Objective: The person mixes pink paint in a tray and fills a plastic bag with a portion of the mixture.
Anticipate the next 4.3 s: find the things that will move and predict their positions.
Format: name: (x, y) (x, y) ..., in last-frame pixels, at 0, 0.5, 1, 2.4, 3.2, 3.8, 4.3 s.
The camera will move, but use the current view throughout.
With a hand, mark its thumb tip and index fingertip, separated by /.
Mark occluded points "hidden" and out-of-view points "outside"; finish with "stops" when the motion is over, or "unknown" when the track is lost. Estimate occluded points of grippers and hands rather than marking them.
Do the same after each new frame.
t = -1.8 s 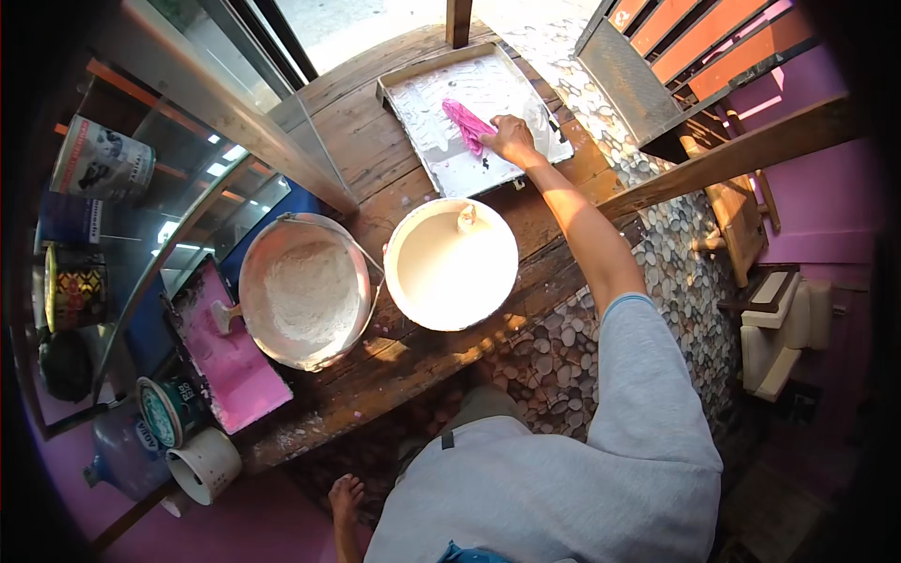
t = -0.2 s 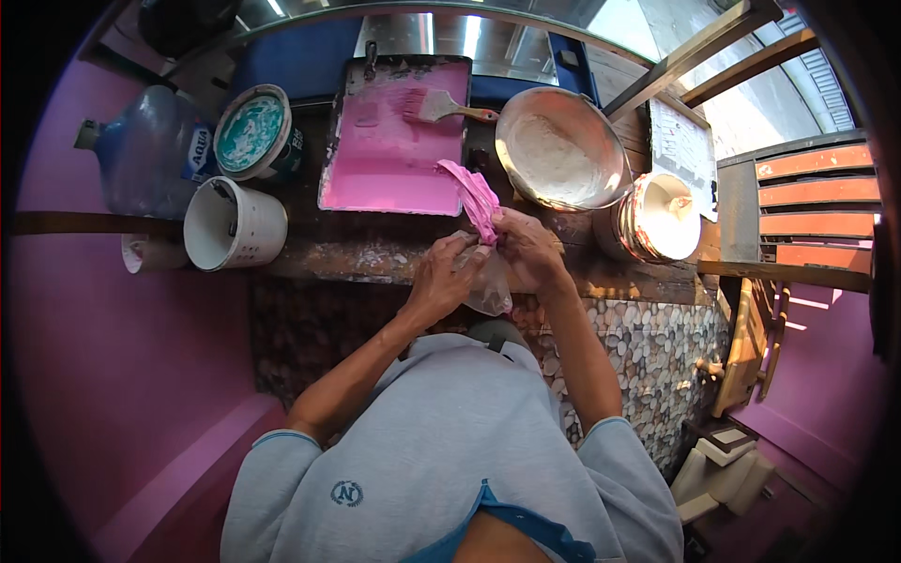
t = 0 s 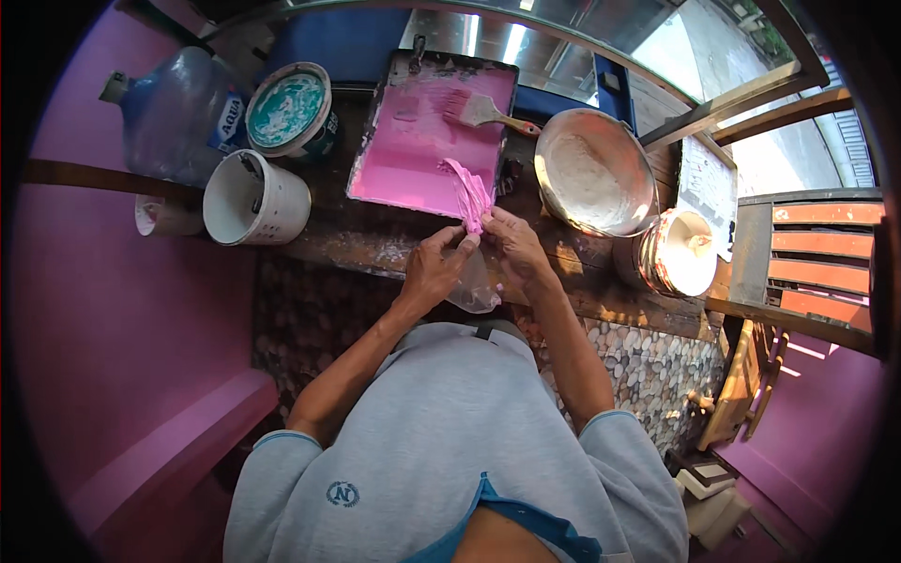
clear plastic bag coated with pink paint: (473, 228) (445, 215) (423, 198) (421, 178) (423, 167) stops
left hand: (476, 240)/(468, 235) (446, 216)/(441, 220) (416, 190)/(408, 205) (416, 172)/(413, 171) (415, 158)/(411, 160) (426, 158)/(420, 163) (430, 158)/(428, 164)
right hand: (485, 212)/(473, 214) (460, 196)/(452, 203) (482, 185)/(476, 197) (447, 167)/(448, 165) (470, 147)/(472, 150) (462, 151)/(464, 153) (438, 165)/(443, 154)

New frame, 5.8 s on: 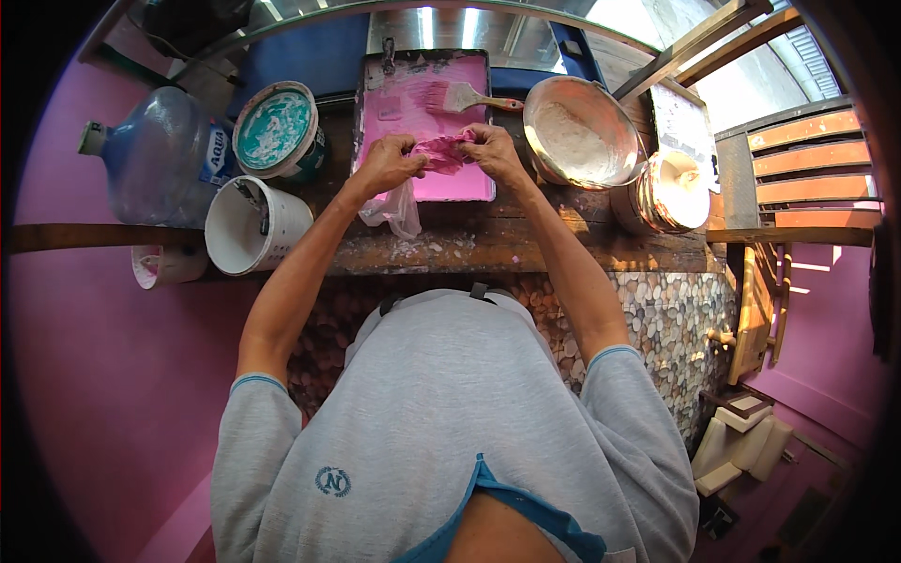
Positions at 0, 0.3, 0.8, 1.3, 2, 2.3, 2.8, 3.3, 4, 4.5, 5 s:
clear plastic bag coated with pink paint: (429, 158) (439, 172) (487, 206) (492, 206) (482, 196) (486, 193) (494, 194) (507, 195) stops
left hand: (428, 154)/(424, 158) (439, 169)/(441, 168) (475, 194)/(486, 203) (485, 194)/(499, 198) (487, 195)/(499, 202) (494, 194)/(501, 200) (509, 201)/(517, 206) (517, 200)/(524, 209) (510, 194)/(519, 203) (515, 198)/(522, 211) (522, 200)/(527, 208)
right hand: (457, 146)/(455, 144) (453, 155)/(458, 162) (486, 193)/(488, 187) (492, 204)/(491, 199) (468, 184)/(471, 198) (473, 177)/(475, 192) (474, 174)/(480, 192) (485, 167)/(486, 183) (477, 167)/(487, 182) (487, 167)/(498, 177) (474, 165)/(486, 170)

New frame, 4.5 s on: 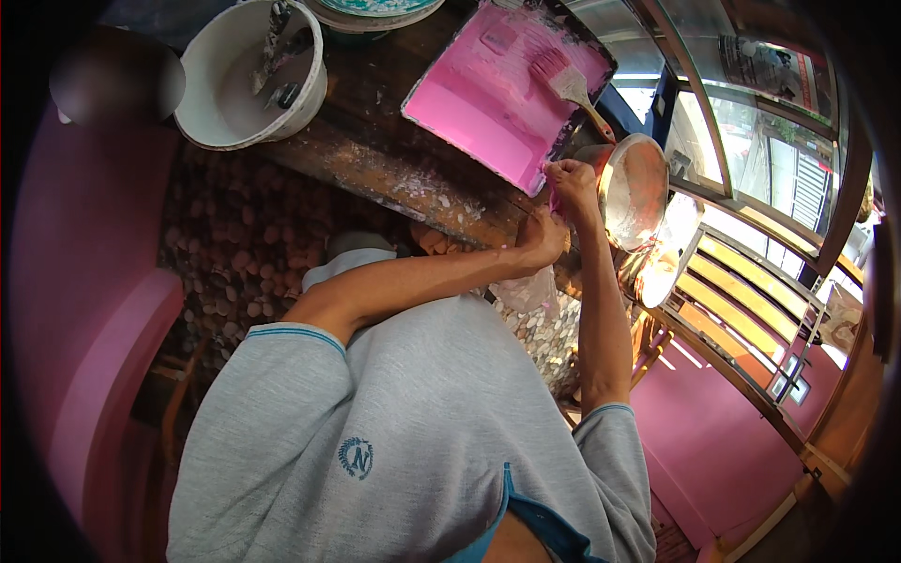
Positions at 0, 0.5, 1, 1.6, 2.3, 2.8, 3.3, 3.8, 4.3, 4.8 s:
clear plastic bag coated with pink paint: (550, 201) (544, 193) (528, 192) (505, 190) (504, 189) (501, 188) (490, 176) (495, 160) (481, 172) (463, 177)
left hand: (557, 214)/(549, 223) (555, 213)/(549, 217) (534, 202)/(534, 214) (516, 191)/(515, 188) (505, 180)/(506, 183) (500, 176)/(501, 177) (487, 165)/(486, 175) (493, 152)/(483, 157) (481, 151)/(482, 161) (464, 156)/(463, 168)
right hand: (548, 165)/(548, 178) (539, 155)/(541, 164) (530, 149)/(531, 156) (507, 156)/(507, 156) (520, 169)/(516, 173) (519, 172)/(517, 173) (535, 166)/(529, 165) (543, 156)/(539, 154) (499, 171)/(493, 165) (493, 159)/(473, 162)

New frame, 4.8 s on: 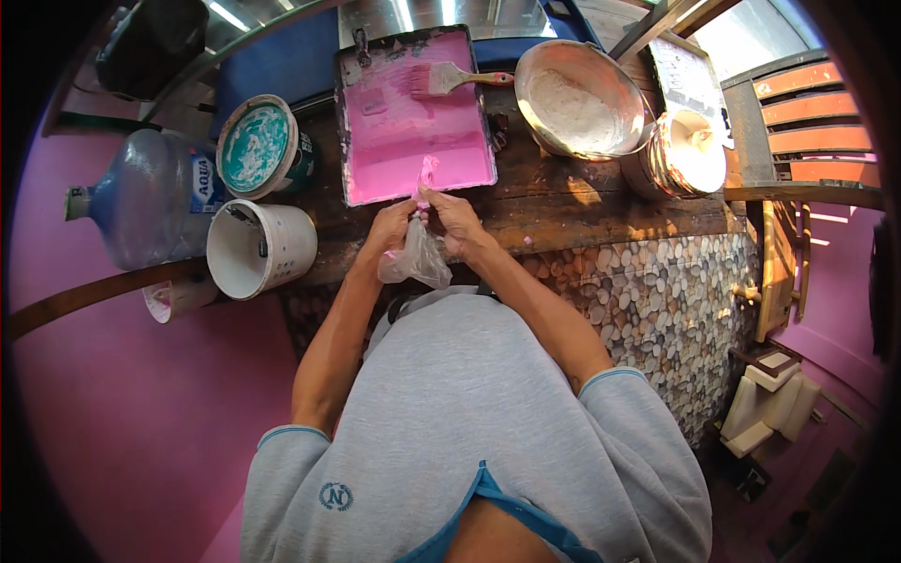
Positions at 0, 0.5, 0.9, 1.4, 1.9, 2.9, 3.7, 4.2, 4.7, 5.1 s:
clear plastic bag coated with pink paint: (421, 214) (416, 214) (407, 214) (401, 215) (400, 210) (410, 217) (415, 212) (413, 225) stops
left hand: (415, 199)/(420, 207) (412, 200)/(420, 208) (405, 204)/(411, 214) (406, 220)/(408, 225) (402, 216)/(401, 220) (419, 220)/(418, 232) (423, 215)/(421, 230) (410, 223)/(411, 236) (409, 212)/(417, 214) (408, 215)/(415, 220)
right hand: (424, 185)/(416, 199) (416, 183)/(412, 200) (405, 188)/(402, 204) (398, 186)/(399, 204) (393, 200)/(398, 211) (396, 184)/(396, 198) (397, 173)/(399, 194) (409, 202)/(413, 206) (414, 206)/(407, 213) (410, 199)/(402, 212)

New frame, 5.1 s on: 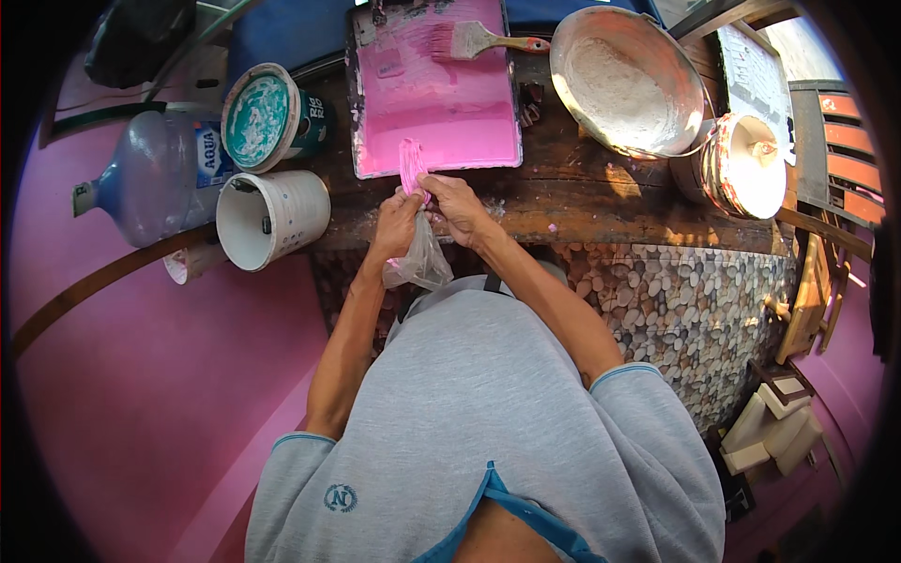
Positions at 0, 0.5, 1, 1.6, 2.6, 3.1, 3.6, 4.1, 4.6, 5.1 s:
clear plastic bag coated with pink paint: (418, 204) (420, 205) (415, 204) (413, 197) (424, 202) (412, 214) (406, 213) (406, 201) (403, 199) (402, 191)
left hand: (420, 192)/(428, 197) (420, 201)/(430, 217) (418, 202)/(429, 213) (417, 198)/(421, 212) (429, 213)/(428, 222) (400, 199)/(398, 205) (400, 167)/(388, 175) (396, 161)/(393, 152) (406, 166)/(397, 158) (407, 152)/(398, 153)
right hand: (421, 177)/(411, 190) (419, 174)/(415, 187) (414, 165)/(413, 173) (409, 160)/(421, 182) (415, 152)/(420, 168) (407, 190)/(412, 186) (405, 197)/(407, 181) (410, 199)/(408, 181) (412, 203)/(411, 192) (412, 199)/(410, 182)

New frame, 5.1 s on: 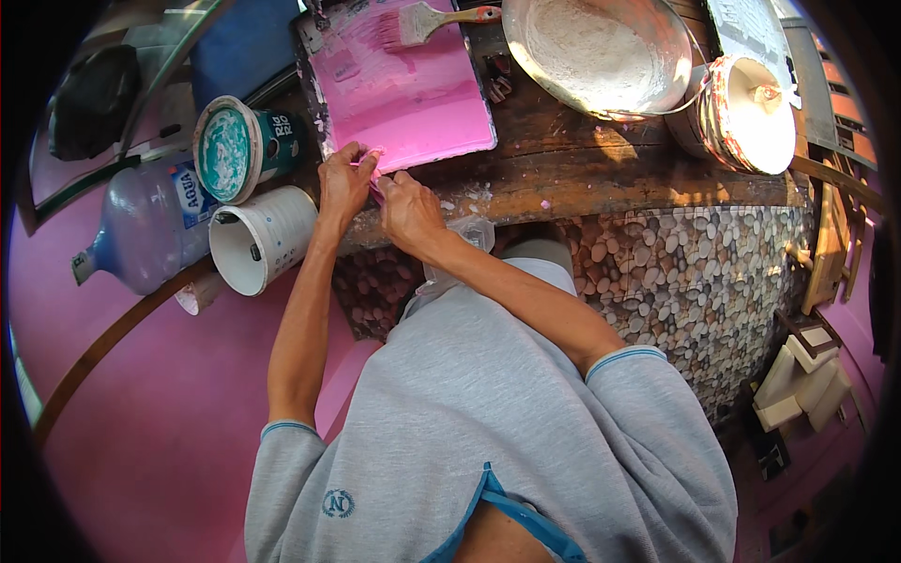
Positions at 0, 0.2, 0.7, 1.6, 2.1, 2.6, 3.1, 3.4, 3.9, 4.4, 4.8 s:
clear plastic bag coated with pink paint: (379, 194) (378, 193) (376, 191) (378, 202) (381, 201) (385, 198) (409, 193) (415, 200) (404, 196) stops
left hand: (377, 152)/(369, 155) (377, 150)/(369, 153) (374, 147)/(367, 150) (355, 160)/(360, 161) (368, 157)/(369, 162) (364, 150)/(366, 155) (366, 164)/(367, 165) (376, 169)/(377, 163) (399, 190)/(401, 179) (401, 192)/(404, 182) (404, 196)/(407, 190)
right hand: (389, 201)/(386, 183) (389, 200)/(384, 181) (387, 200)/(381, 183) (387, 206)/(381, 191) (388, 209)/(383, 192) (390, 204)/(389, 185) (403, 204)/(409, 168) (408, 191)/(409, 171) (407, 189)/(404, 179) (397, 184)/(396, 193) (404, 174)/(402, 181)

